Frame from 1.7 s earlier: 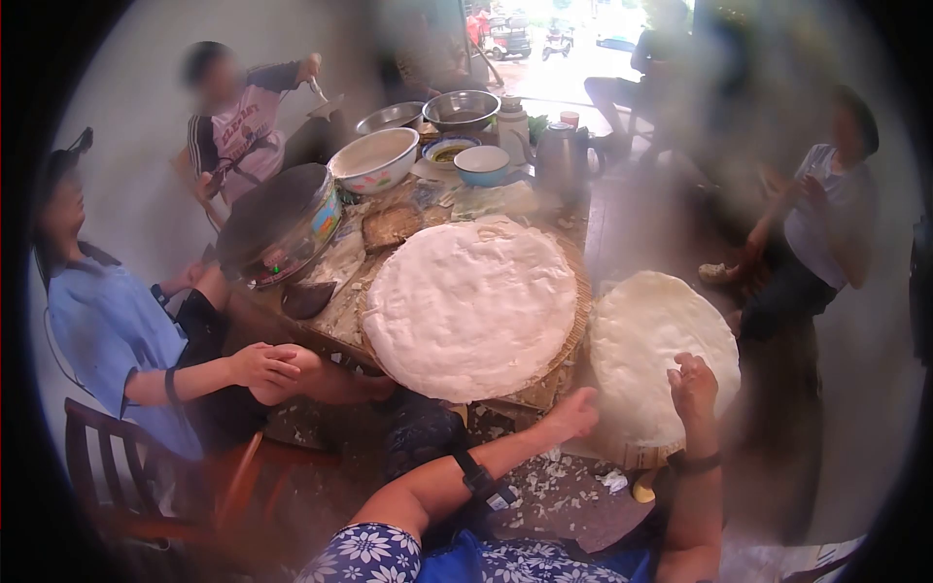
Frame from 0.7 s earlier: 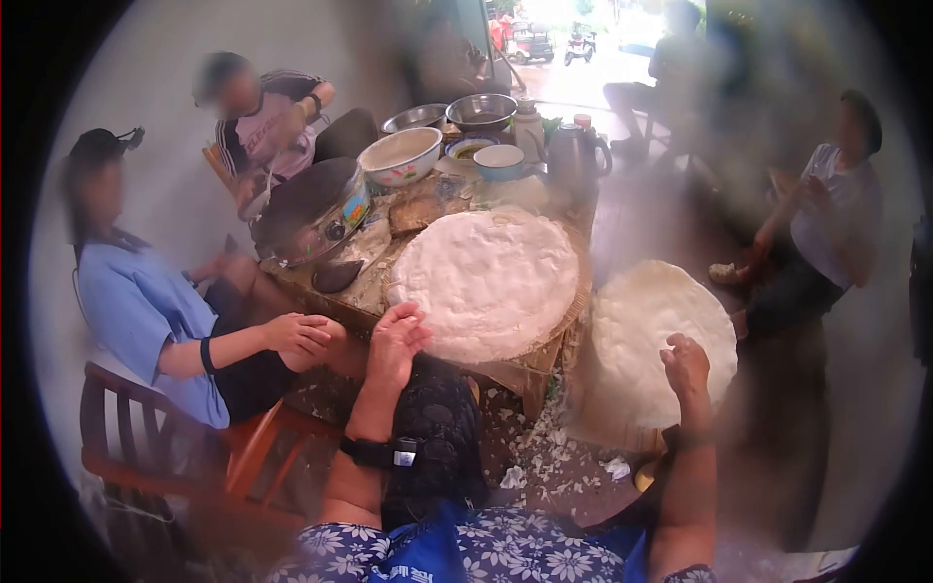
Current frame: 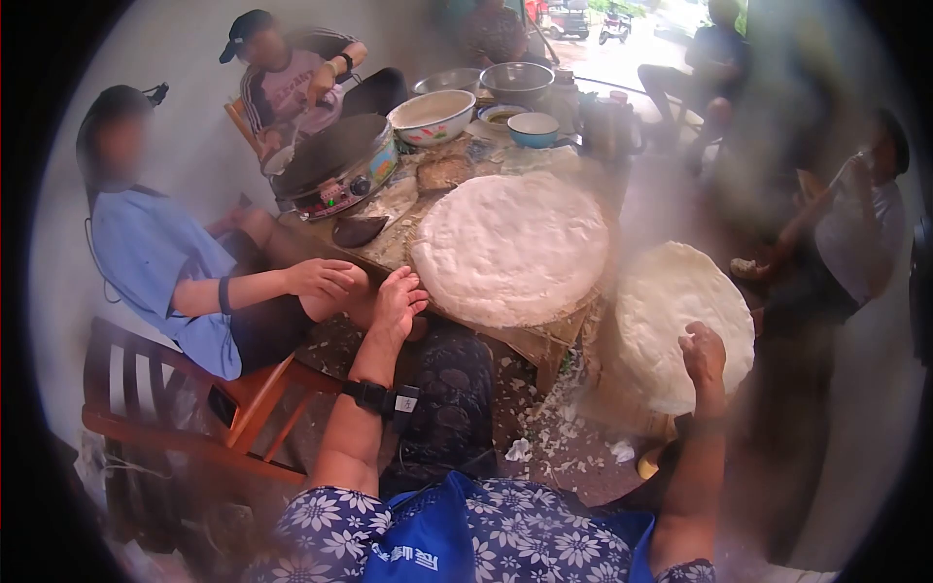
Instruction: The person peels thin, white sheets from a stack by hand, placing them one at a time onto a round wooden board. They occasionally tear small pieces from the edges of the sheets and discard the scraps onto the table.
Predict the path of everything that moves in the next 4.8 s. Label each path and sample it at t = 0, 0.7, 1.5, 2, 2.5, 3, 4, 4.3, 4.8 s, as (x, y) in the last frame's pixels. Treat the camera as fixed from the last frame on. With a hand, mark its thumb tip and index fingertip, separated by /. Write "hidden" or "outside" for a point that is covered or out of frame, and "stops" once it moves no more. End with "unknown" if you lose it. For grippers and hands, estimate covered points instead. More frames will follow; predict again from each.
thin round white sheet: (510, 249) (507, 248) (516, 239) (534, 241) (698, 292) (698, 329) (695, 322) (694, 325) (693, 314)
left hand: (415, 277)/(412, 268) (410, 268)/(411, 259) (438, 255)/(444, 240) (472, 243)/(468, 211) (636, 308)/(637, 288) (631, 336)/(630, 332) (634, 343)/(627, 336) (644, 357)/(635, 340) (443, 273)/(440, 260)
right hand: (685, 340)/(691, 330) (622, 301)/(617, 297) (611, 273)/(605, 280) (620, 267)/(619, 262) (761, 337)/(761, 335) (747, 362)/(746, 361) (747, 364)/(746, 361) (751, 359)/(756, 357) (665, 310)/(660, 307)

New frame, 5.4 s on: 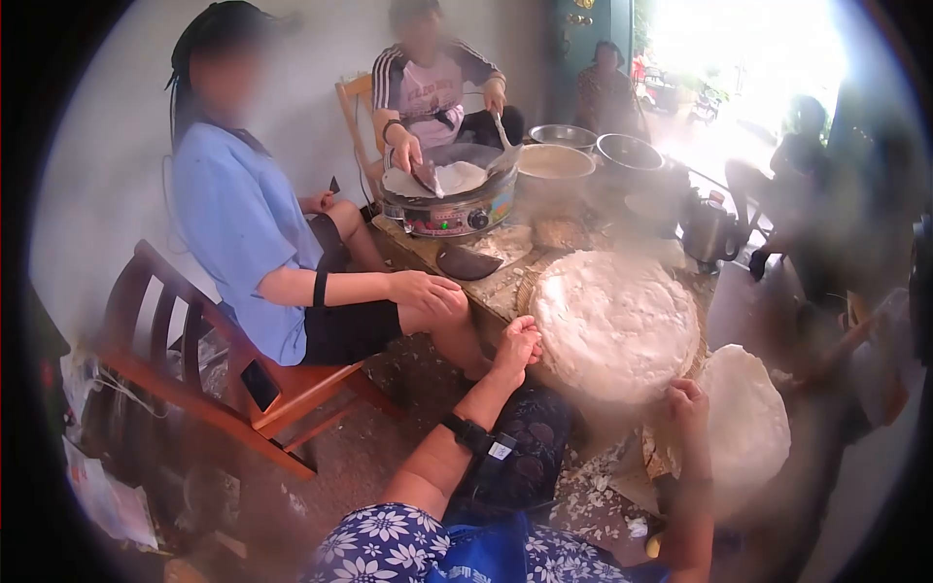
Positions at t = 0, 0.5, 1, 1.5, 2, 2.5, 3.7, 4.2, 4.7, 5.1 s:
wrinkled round white sheet: (614, 325) (619, 327) (626, 326) (662, 331) (732, 418) (730, 427) stops
left hand: (538, 331)/(536, 319) (553, 314)/(550, 308) (568, 335)/(571, 319) (599, 342)/(605, 313) (679, 398)/(688, 376) (670, 412)/(677, 386) (671, 421)/(673, 387) (659, 431)/(673, 398) (555, 325)/(561, 305) (500, 320)/(503, 308)
right hand: (674, 389)/(670, 387) (680, 390)/(676, 388) (703, 366)/(695, 367) (732, 381)/(732, 372) (767, 480)/(771, 471) (768, 492)/(767, 493) (773, 471)/(780, 478) (774, 472)/(791, 472) (668, 404)/(671, 399) (648, 370)/(651, 364)

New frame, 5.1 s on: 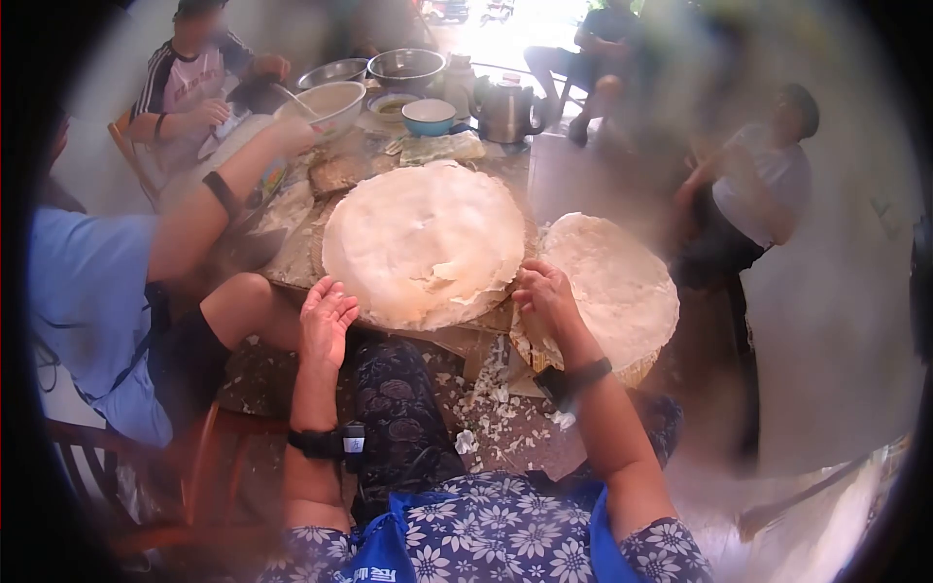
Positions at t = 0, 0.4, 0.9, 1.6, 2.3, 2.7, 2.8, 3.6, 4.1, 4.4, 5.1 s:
torn round white sheet: (423, 243) (427, 245) (424, 239) (424, 239) (425, 229) (422, 224) (425, 221) (452, 241) (554, 254) (622, 279) (614, 285)
left hand: (337, 293)/(331, 277) (334, 289)/(326, 278) (329, 290)/(320, 278) (327, 277)/(318, 271) (336, 256)/(332, 245) (351, 233)/(339, 214) (355, 231)/(342, 211) (390, 279)/(377, 257) (534, 267)/(514, 235) (587, 302)/(580, 283) (569, 311)/(568, 317)
right hand: (524, 273)/(519, 266) (524, 255)/(527, 252) (513, 239)/(509, 236) (506, 248)/(506, 247) (513, 247)/(512, 242) (526, 243)/(522, 234) (529, 243)/(524, 235) (557, 245)/(554, 250) (646, 272)/(642, 269) (690, 309)/(689, 306) (679, 311)/(676, 312)

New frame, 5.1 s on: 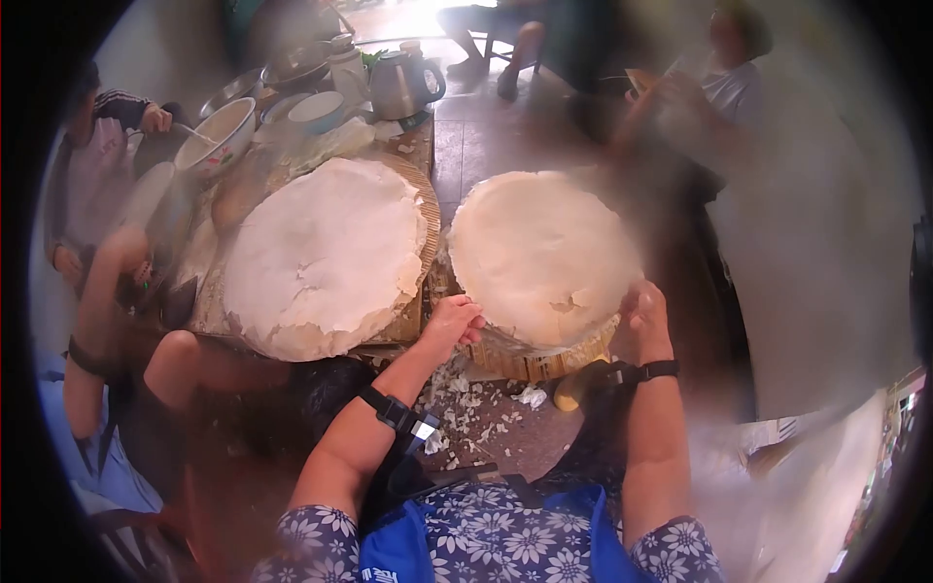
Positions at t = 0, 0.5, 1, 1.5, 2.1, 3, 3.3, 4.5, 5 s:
cracked round white sheet: (324, 258) (324, 258) (324, 258) (324, 258) (324, 258) (324, 258) (319, 255) (312, 242) (456, 214)
left hand: (479, 305)/(480, 313) (481, 310)/(480, 318) (482, 308)/(479, 315) (480, 310)/(476, 316) (342, 305)/(351, 300) (216, 326)/(214, 317) (220, 318)/(218, 313) (212, 266)/(212, 260) (339, 215)/(331, 218)
right hand: (636, 278)/(634, 279) (630, 280)/(631, 282) (627, 274)/(632, 269) (631, 272)/(641, 267) (460, 276)/(455, 267) (402, 264)/(405, 264) (392, 250)/(397, 256) (406, 244)/(404, 241) (580, 262)/(577, 261)

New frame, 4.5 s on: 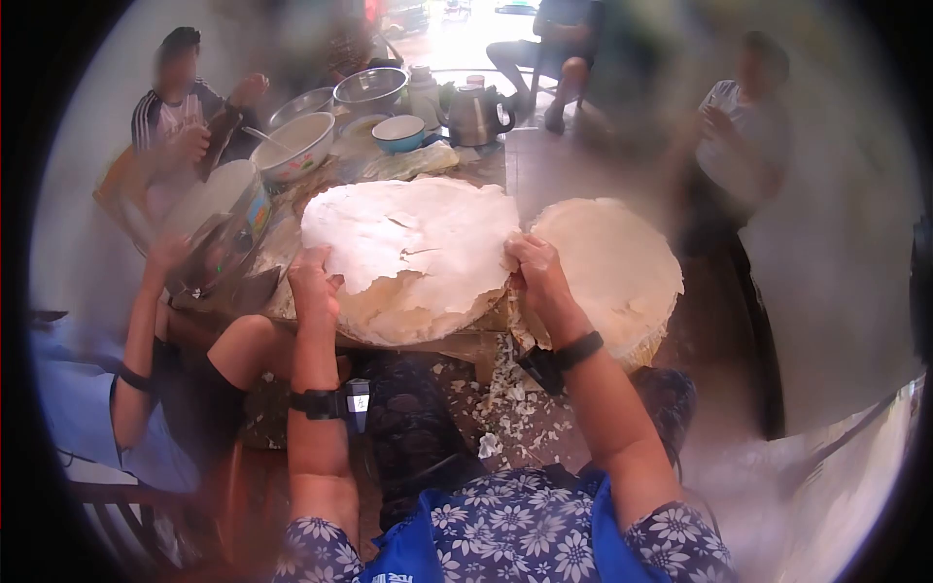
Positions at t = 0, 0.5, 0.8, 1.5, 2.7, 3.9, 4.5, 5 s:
cracked round white sheet: (411, 242) (544, 226) (607, 256) (612, 267) stops
left hand: (325, 247)/(323, 243) (463, 212)/(457, 214) (546, 254)/(539, 249) (546, 266)/(541, 260) (550, 314)/(529, 294) (546, 336)/(537, 319) (549, 338)/(540, 321) (518, 305)/(530, 293)
right hand: (509, 244)/(506, 242) (642, 264)/(639, 264) (675, 301)/(672, 299) (668, 314)/(664, 314) (689, 316)/(687, 317) (654, 343)/(649, 339) (654, 339)/(649, 337) (589, 290)/(584, 286)

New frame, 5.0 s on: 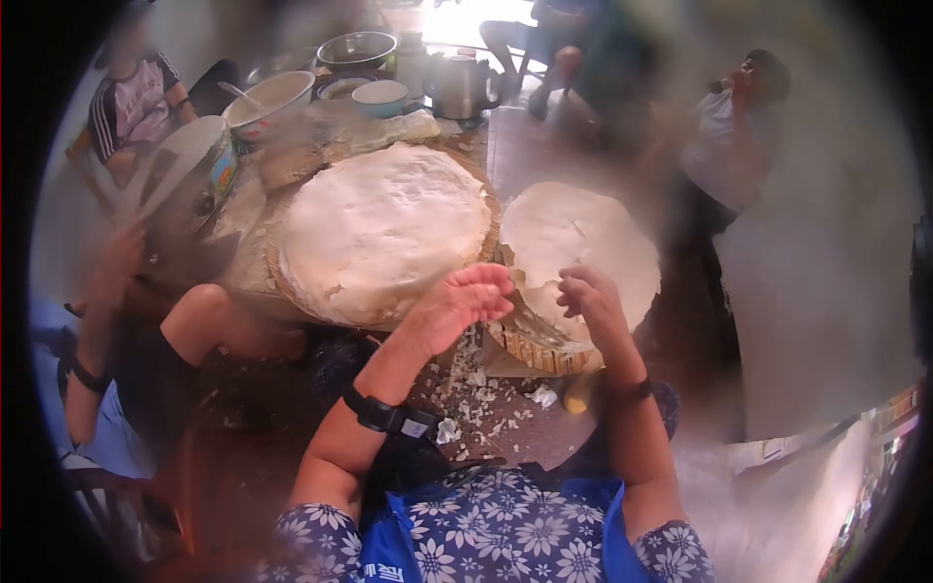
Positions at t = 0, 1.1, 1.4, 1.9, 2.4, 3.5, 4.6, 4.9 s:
thin round white sheet: (383, 233) (383, 233) (388, 229) (388, 229) (394, 217) (587, 238) (579, 262) (580, 260)
left hand: (494, 290)/(507, 278) (288, 284)/(282, 274) (285, 287)/(283, 281) (295, 291)/(293, 284) (296, 279)/(304, 272) (544, 262)/(537, 254) (547, 272)/(536, 257) (552, 277)/(539, 264)
right hand: (569, 280)/(564, 276) (488, 232)/(484, 234) (493, 223)/(492, 226) (473, 207)/(473, 212) (484, 215)/(481, 197) (669, 272)/(668, 255) (657, 296)/(658, 297) (663, 295)/(664, 296)

